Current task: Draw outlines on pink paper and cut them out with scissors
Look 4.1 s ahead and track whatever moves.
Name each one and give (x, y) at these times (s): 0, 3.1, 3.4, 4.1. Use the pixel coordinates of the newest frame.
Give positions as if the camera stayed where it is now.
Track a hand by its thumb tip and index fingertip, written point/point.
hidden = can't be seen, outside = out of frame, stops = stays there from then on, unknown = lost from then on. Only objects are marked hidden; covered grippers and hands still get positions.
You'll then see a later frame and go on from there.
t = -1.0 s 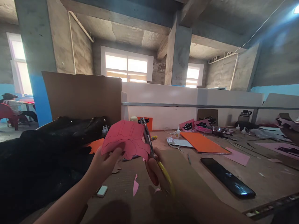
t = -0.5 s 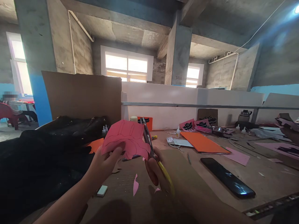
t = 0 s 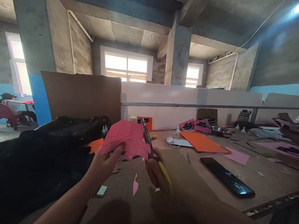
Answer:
pink paper with drawn outlines: (127, 139) (130, 126) stops
left hand: (125, 145)/(125, 150) (125, 137)/(127, 144) stops

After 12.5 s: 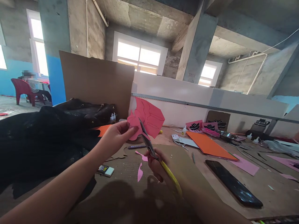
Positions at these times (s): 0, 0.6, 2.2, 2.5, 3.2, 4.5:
pink paper with drawn outlines: (145, 117) (146, 121) (150, 125) (150, 124) (143, 121) (142, 119)
left hand: (140, 127)/(139, 130) (140, 128)/(137, 133) (141, 128)/(134, 135) (142, 127)/(134, 135) (144, 130)/(143, 131) (143, 131)/(139, 138)

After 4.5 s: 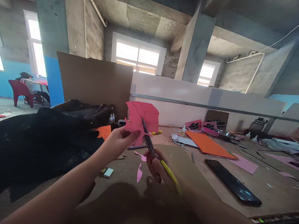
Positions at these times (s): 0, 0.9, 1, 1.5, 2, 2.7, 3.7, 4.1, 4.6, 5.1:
left hand: (142, 132)/(138, 139) (141, 131)/(136, 137) (141, 130)/(136, 137) (140, 129)/(135, 137) (137, 126)/(125, 136) (137, 127)/(126, 136) (137, 126)/(133, 132) (137, 126)/(133, 132) (138, 126)/(134, 132) (140, 127)/(137, 133)
right hand: (152, 155)/(145, 158) (149, 156)/(146, 160) (149, 157)/(146, 161) (148, 157)/(146, 160) (148, 162)/(146, 164) (148, 159)/(144, 160) (149, 161)/(146, 162) (150, 160)/(145, 158) (150, 162)/(146, 158) (150, 159)/(143, 160)

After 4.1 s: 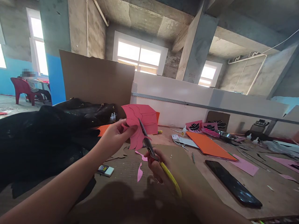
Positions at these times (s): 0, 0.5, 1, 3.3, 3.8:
left hand: (139, 125)/(134, 132) (140, 125)/(135, 131) (142, 126)/(139, 132) (138, 127)/(129, 137) (137, 129)/(127, 139)

